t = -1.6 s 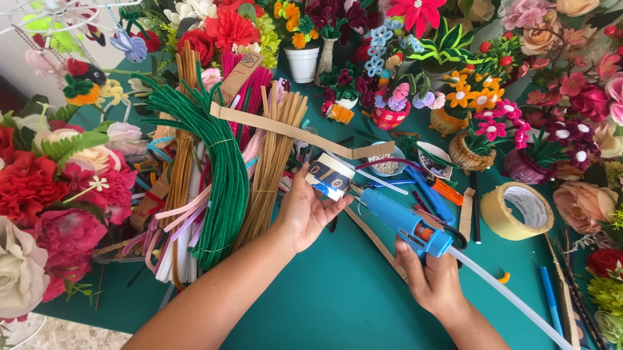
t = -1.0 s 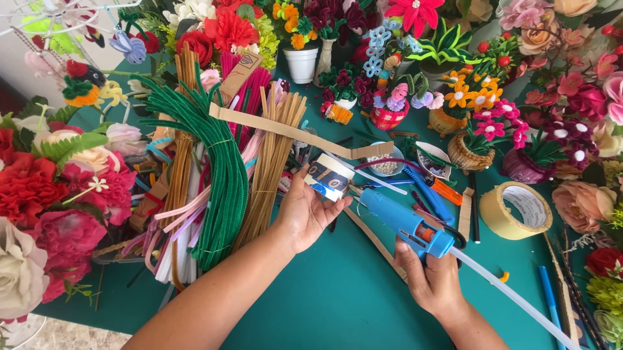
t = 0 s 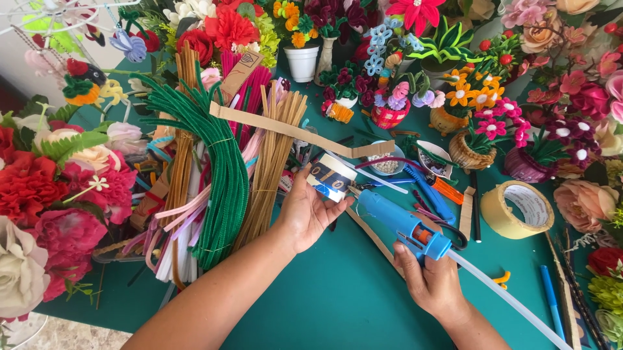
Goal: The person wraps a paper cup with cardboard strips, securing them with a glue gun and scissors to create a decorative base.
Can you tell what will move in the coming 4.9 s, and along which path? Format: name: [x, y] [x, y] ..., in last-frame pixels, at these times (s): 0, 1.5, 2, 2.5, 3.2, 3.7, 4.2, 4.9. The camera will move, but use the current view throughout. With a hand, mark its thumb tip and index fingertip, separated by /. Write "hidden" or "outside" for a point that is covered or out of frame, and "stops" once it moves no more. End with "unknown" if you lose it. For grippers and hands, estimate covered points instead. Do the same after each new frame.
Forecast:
small white and blue paper cup: [331, 177] [331, 175] [341, 178] [344, 178] [339, 170] [335, 168] [339, 174] [340, 176]
blue hot glue gun: [402, 224] [473, 205] [588, 201] [534, 208] [540, 219] stops
narrow printed cardboard strip: [372, 236] [372, 236] [372, 236] [372, 236] [375, 205] [377, 175] [356, 190] [359, 193]
left hand: [310, 166]/[336, 170] [308, 163]/[334, 165] [320, 165]/[335, 154] [318, 164]/[337, 151] [317, 159]/[327, 143] [331, 168]/[326, 143] [334, 173]/[336, 148] [347, 181]/[340, 155]
right hand: [398, 254]/[407, 245] [490, 219]/[455, 224] [580, 208]/[562, 210] [529, 209]/[554, 256] [355, 210]/[356, 208] [389, 194]/[388, 182] [364, 200]/[364, 193] [361, 199]/[362, 191]

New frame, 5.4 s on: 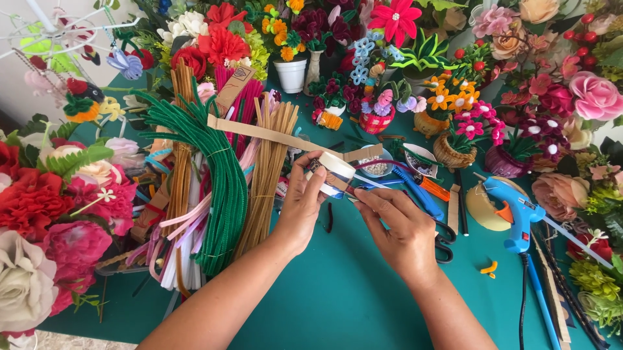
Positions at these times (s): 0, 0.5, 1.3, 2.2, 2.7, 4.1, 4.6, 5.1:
small white and blue paper cup: [331, 175] [336, 179] [339, 181] [340, 187] [346, 189] [345, 190] [344, 189] [349, 193]
narrow printed cardboard strip: [343, 186] [350, 185] [347, 186] [347, 204] [349, 209] [348, 207] stops
left hand: [322, 170]/[320, 153] [318, 166]/[325, 159] [316, 166]/[331, 164] [313, 172]/[336, 155] [320, 178]/[338, 158] [323, 175]/[340, 159] [321, 172]/[340, 159] [325, 177]/[343, 167]
right hand: [359, 200]/[356, 191] [372, 194]/[365, 190] [373, 196]/[368, 194] [365, 209]/[379, 205] [371, 209]/[389, 201] [368, 207]/[386, 194] [369, 207]/[392, 179] [376, 212]/[390, 172]

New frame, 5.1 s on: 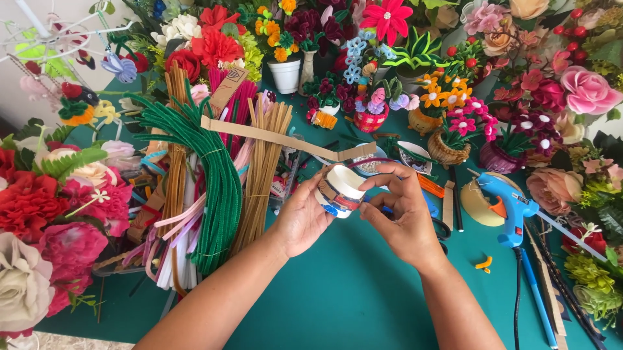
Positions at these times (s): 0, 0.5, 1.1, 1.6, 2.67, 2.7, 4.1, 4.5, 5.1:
small white and blue paper cup: [341, 191] [343, 192] [355, 181] [364, 178] [342, 202] [343, 203] [345, 206] [341, 199] [348, 218]
narrow printed cardboard strip: [345, 202] [347, 200] [359, 183] [376, 178] [380, 212] [380, 212] [362, 175] [355, 173] [378, 209]
black-handled scissors: [440, 230] [440, 230] [440, 230] [440, 230] hidden hidden [401, 236] [447, 241] [405, 229]
left hand: [317, 175]/[336, 165] [318, 174]/[337, 160] [312, 174]/[329, 169] [308, 167]/[321, 173] [353, 224]/[358, 182] [354, 226]/[358, 182] [355, 224]/[348, 186] [350, 215]/[346, 177] [358, 247]/[358, 189]
right hand: [367, 208]/[379, 169] [368, 209]/[380, 164] [376, 199]/[395, 158] [386, 195]/[403, 154] [367, 205]/[364, 178] [365, 208]/[362, 181] [420, 255]/[421, 238] [447, 272]/[451, 251] [416, 275]/[424, 216]

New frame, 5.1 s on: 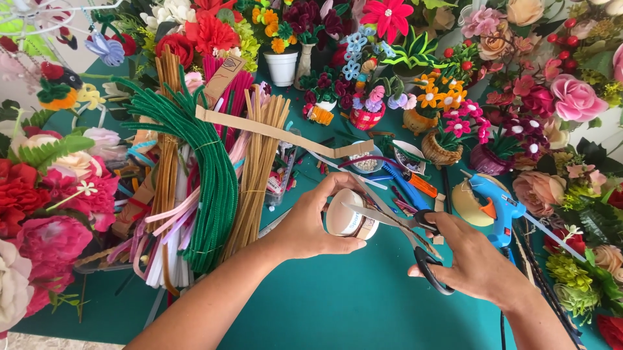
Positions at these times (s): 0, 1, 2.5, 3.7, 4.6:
small white and blue paper cup: [351, 215] [352, 223] [358, 209] [348, 207] [319, 172]
narrow printed cardboard strip: [382, 206] [383, 211] [366, 212] [346, 230] [322, 177]
black-handled scissors: [409, 227] [401, 234] [370, 232] stops
left hand: [362, 245]/[361, 186] [357, 254]/[353, 162] [364, 227]/[361, 191] [332, 180]/[360, 191] [311, 162]/[312, 150]
right hand: [413, 272]/[420, 214] [401, 269]/[420, 242] [378, 213]/[359, 187] [337, 249]/[373, 175] [408, 169]/[395, 167]

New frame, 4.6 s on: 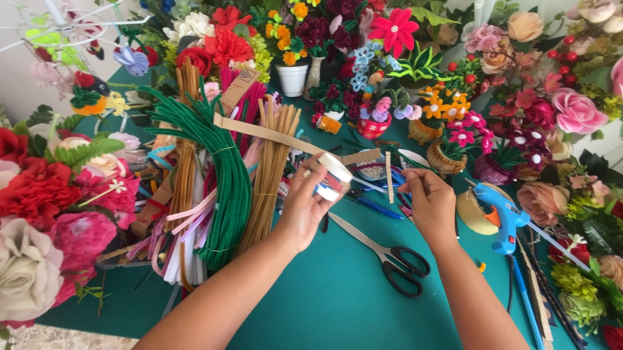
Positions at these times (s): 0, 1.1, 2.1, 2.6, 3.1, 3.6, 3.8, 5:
small white and blue paper cup: [329, 177] [266, 256] [236, 251] [260, 251] [263, 255] hidden hidden [257, 268]
narrow printed cardboard strip: [332, 182] [272, 255] [244, 245] hidden hidden hidden hidden [261, 266]
long bent cardboard strip: [294, 143] [269, 135] hidden hidden [302, 147] stops
green pipe cleaner bundle: [229, 163] [211, 158] [223, 179] [238, 183] [236, 182] [235, 152] [237, 153] [183, 90]
tan pipe cleaner bundle: [270, 175] [274, 176] [249, 187] [262, 182] [259, 149] [260, 192] [259, 186] [298, 174]
golden brown pipe cleaner bundle: [186, 169] [186, 169] [186, 169] [226, 170] [225, 191] [244, 185] [242, 195] [228, 79]
pink and lilac pipe cleaner bundle: [196, 215] [196, 215] [196, 215] [205, 195] [208, 199] hidden hidden [250, 114]
wide printed cardboard piece: [238, 88] [238, 88] [238, 88] [238, 88] [184, 186] [239, 200] [237, 200] [246, 96]
left hand: [322, 167]/[323, 157] [261, 248]/[266, 236] [239, 269]/[245, 235] [262, 248]/[263, 243] [266, 256]/[263, 247] [266, 242]/[263, 223] [268, 243]/[268, 223] [262, 278]/[267, 241]
right hand: [415, 176]/[402, 174] [294, 167]/[278, 151] [233, 153]/[184, 115] [241, 172]/[214, 156] [208, 175]/[172, 158] [235, 170]/[228, 174] [230, 169]/[228, 170] [293, 198]/[295, 205]

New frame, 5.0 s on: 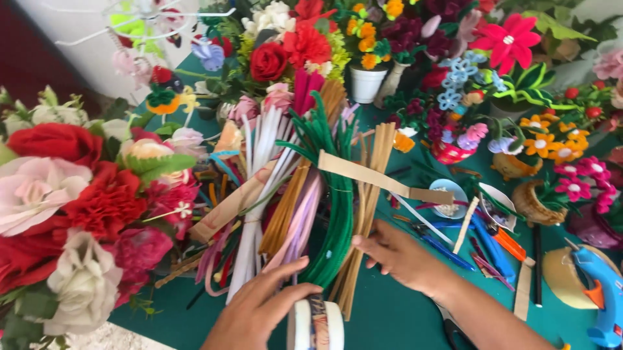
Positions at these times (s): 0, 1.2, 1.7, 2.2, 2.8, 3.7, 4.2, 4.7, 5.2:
small white and blue paper cup: [315, 326] [276, 230] [269, 245] [266, 246] [272, 243] [398, 291] [460, 271] [441, 263] [446, 265]
narrow printed cardboard strip: [319, 324] [251, 248] [237, 257] [234, 258] [240, 254] [392, 282] [460, 267] [441, 262] [447, 264]
long bent cardboard strip: [386, 182] [386, 182] [360, 137] [375, 111] [356, 171] stops
tan pipe cleaner bundle: [366, 209] [279, 169] [274, 154] [269, 152] [269, 155] [370, 213] stops
left hand: [323, 349]/[326, 287] [246, 217]/[288, 182] [240, 242]/[283, 184] [240, 242]/[279, 172] [240, 249]/[283, 193] [407, 314]/[403, 238] [474, 301]/[468, 248] [456, 291]/[446, 240] [464, 293]/[455, 241]
right hand: [357, 237]/[355, 239] [343, 227]/[333, 218] [370, 155]/[352, 149] [393, 128]/[377, 119] [394, 169]/[390, 157] [529, 244]/[513, 244] [456, 237]/[456, 236] [475, 254]/[466, 242] [444, 231]/[465, 229]

